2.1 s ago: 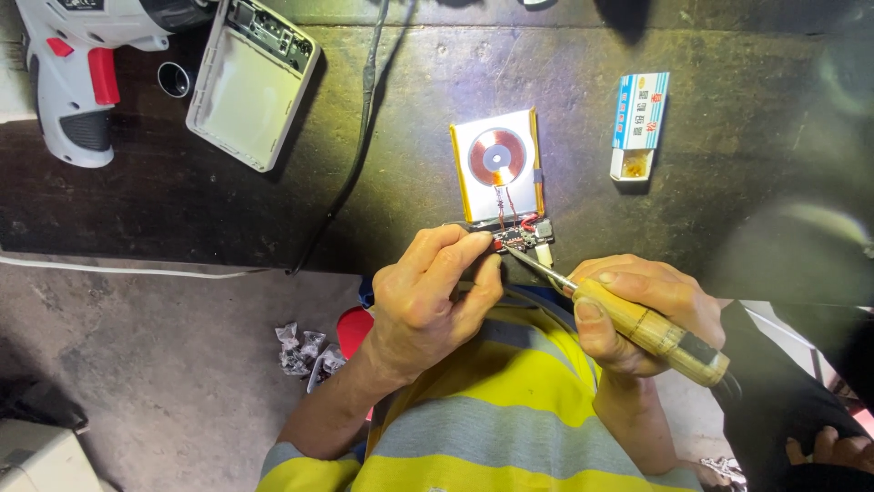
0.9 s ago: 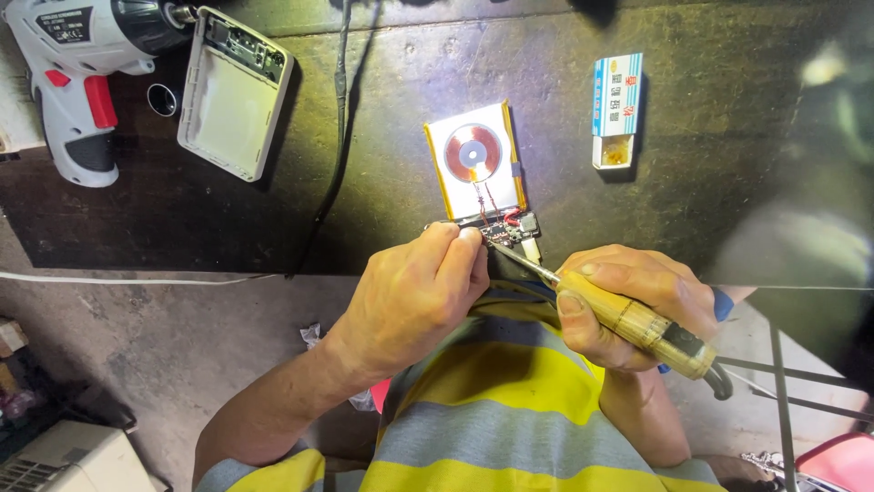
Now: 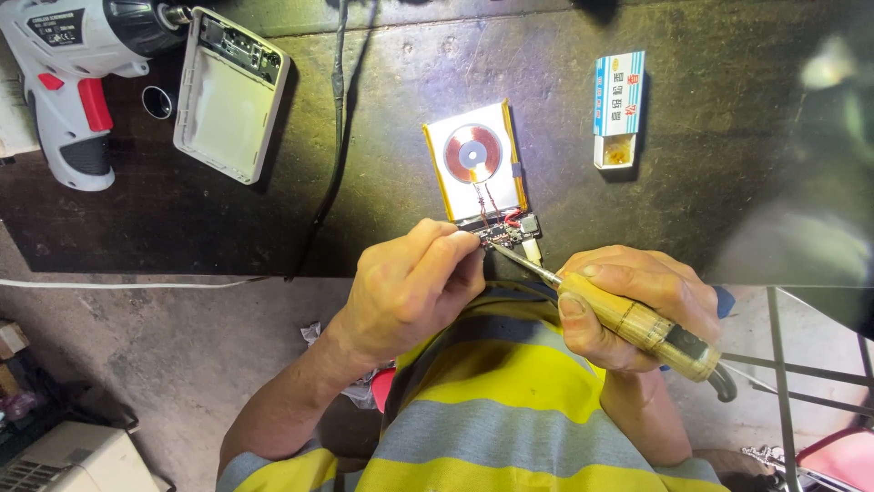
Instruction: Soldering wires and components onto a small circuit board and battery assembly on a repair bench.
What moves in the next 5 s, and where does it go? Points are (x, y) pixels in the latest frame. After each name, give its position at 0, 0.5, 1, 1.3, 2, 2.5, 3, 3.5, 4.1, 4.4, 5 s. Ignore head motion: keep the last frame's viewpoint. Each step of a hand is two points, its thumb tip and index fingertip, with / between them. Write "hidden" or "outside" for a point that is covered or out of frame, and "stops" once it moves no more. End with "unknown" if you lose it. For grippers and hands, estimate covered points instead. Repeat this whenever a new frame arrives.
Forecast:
wooden-handled soldering iron: (616, 313) (646, 318) (654, 311) (655, 310) (652, 311) (651, 319) (655, 333) (743, 362) (678, 338) (684, 334) (693, 341)
metal tweezers: hidden hidden hidden hidden hidden hidden hidden outside (821, 226) (679, 295) (398, 431)
small red capacitor: hidden (453, 268) (440, 278) (440, 273) (429, 261) (425, 253) (422, 246) stops
left hand: (469, 243)/(471, 244) (447, 271)/(445, 270) (444, 286)/(432, 296) (433, 277)/(424, 269) (423, 265)/(422, 261) (405, 250)/(414, 247) (405, 259)/(400, 262) outside outside outside (431, 368)/(427, 355)
right hand: (566, 292)/(597, 274) (604, 312)/(629, 281) (635, 308)/(665, 280) (639, 307)/(665, 280) (634, 306)/(662, 282) (631, 322)/(658, 289) (617, 324)/(638, 293) (702, 346)/(729, 324) (631, 308)/(664, 298) (635, 314)/(673, 293) (666, 345)/(691, 311)

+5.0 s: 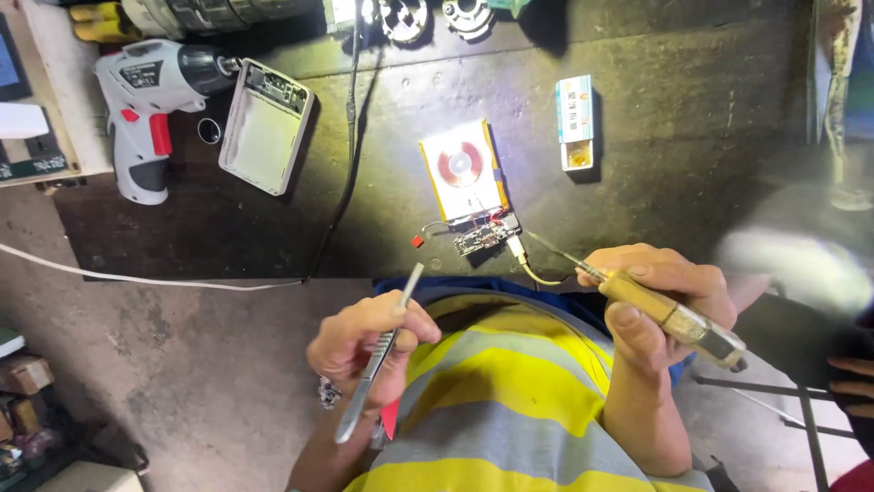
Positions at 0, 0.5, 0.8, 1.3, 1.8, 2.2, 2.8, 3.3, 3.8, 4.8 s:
wooden-handled soldering iron: (645, 301) (607, 293) (605, 296) (593, 294) (584, 292) stops
metal tweezers: (380, 353) (407, 294) (414, 297) (417, 291) (417, 284) (418, 282) (415, 284) stops
left hand: (415, 326)/(413, 317) (444, 285)/(427, 278) (440, 292)/(434, 280) (440, 287)/(440, 275) (441, 282)/(440, 266) (442, 280)/(443, 264) (439, 281)/(440, 266) stops
right hand: (621, 304)/(643, 276) (566, 292)/(587, 266) (565, 293)/(584, 266) (558, 288)/(574, 259) (547, 281)/(563, 256) (546, 280)/(562, 256) (544, 280)/(562, 257) (544, 279)/(565, 261) stops

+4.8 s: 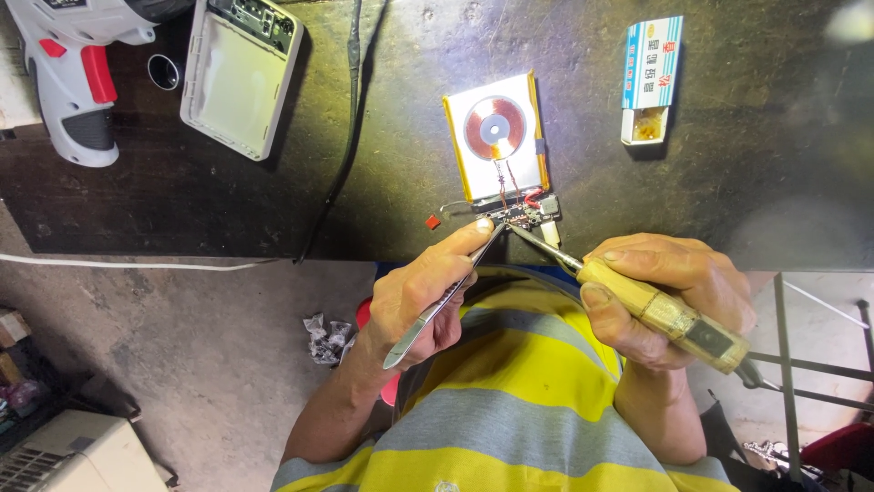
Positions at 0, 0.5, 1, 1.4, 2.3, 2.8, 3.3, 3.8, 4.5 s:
wooden-handled soldering iron: (634, 298) (634, 298) (664, 300) (663, 295) (656, 296) (641, 292) (629, 292) stops
metal tweezers: (444, 297) (434, 291) (357, 301) (346, 272) (434, 293) (427, 285) stops
left hand: (459, 281)/(466, 264) (457, 273)/(472, 268) (395, 290)/(394, 282) (373, 267)/(358, 247) (463, 285)/(456, 269) (458, 275)/(455, 255) (459, 271)/(456, 248) stops
right hand: (590, 278)/(625, 259) (590, 281)/(625, 260) (628, 289)/(655, 264) (625, 276)/(651, 256) (615, 284)/(643, 258) (601, 281)/(632, 256) (586, 279)/(621, 255) stops

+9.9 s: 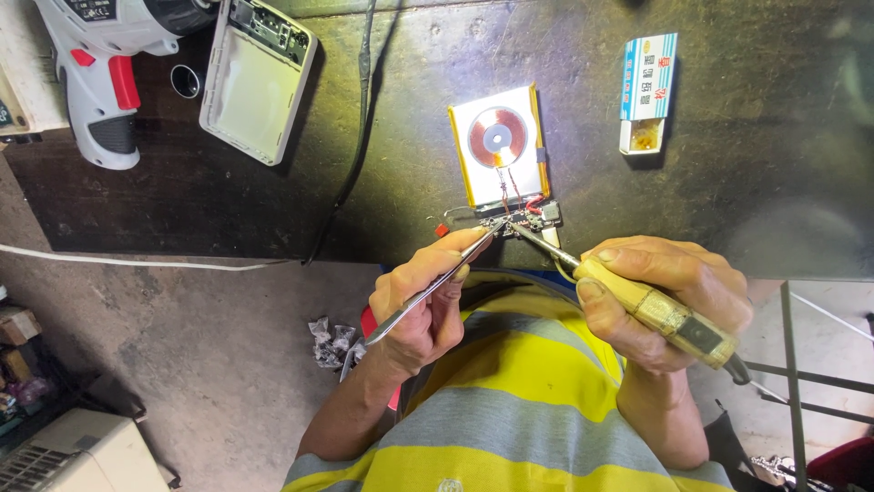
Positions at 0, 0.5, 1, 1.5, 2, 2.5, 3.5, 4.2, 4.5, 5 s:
wooden-handled soldering iron: (627, 295) (627, 295) (628, 291) (647, 292) (647, 294) (671, 296) (686, 283) (695, 312) (714, 320) (647, 327)
metal tweezers: (433, 284) (434, 286) (432, 284) (421, 283) (379, 270) (326, 251) (391, 161) stops
left hand: (456, 274)/(458, 257) (458, 279)/(458, 260) (459, 274)/(456, 253) (447, 277)/(439, 266) (403, 264)/(396, 248) (345, 249)/(332, 235) (396, 243)/(413, 225) (495, 282)/(469, 261) (462, 243)/(474, 234) (496, 266)/(495, 260)
right hand: (585, 277)/(618, 257) (586, 274)/(615, 256) (586, 274)/(618, 254) (602, 274)/(634, 255) (604, 280)/(634, 256) (640, 279)/(664, 259) (663, 272)/(686, 251) (670, 305)/(695, 280) (688, 324)/(727, 302) (571, 314)/(619, 325)

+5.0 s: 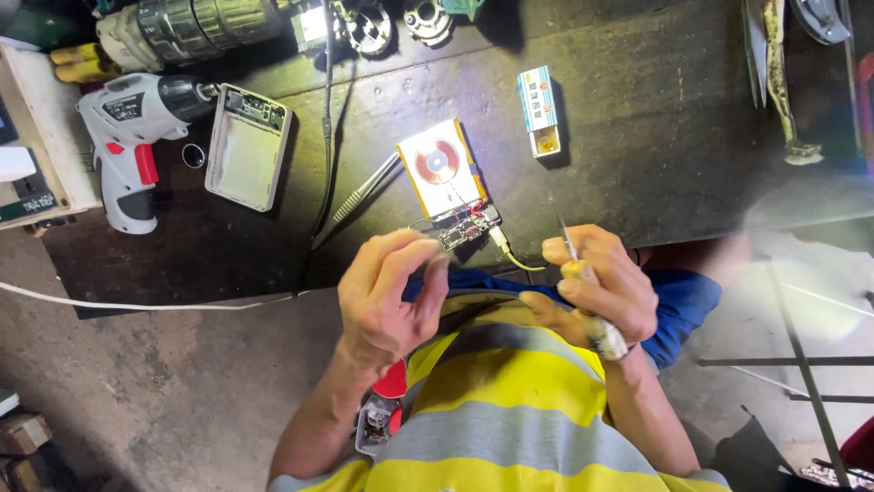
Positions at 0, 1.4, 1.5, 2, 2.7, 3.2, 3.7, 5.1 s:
wooden-handled soldering iron: (587, 294) (582, 330) (577, 351) (591, 323) (584, 282) (591, 289) (629, 310) (686, 334)
battery with copper coil and circuit board: (445, 179) (445, 179) (445, 179) (445, 179) (445, 179) (445, 179) (455, 192) (459, 278)
white USB charging cable: (198, 306) (194, 314) (191, 316) (243, 297) (75, 308) (96, 324) stops
left hand: (447, 256)/(444, 251) (471, 295)/(460, 289) (477, 351)/(474, 313) (122, 370)/(132, 365) (63, 276)/(29, 256) (80, 346)/(105, 365) (420, 200)/(466, 182) (476, 299)/(493, 274)
right hand: (528, 298)/(561, 293) (529, 312)/(557, 336) (523, 338)/(556, 362) (559, 325)/(555, 312) (563, 296)/(592, 284) (578, 292)/(586, 279) (605, 315)/(616, 300) (677, 353)/(670, 335)

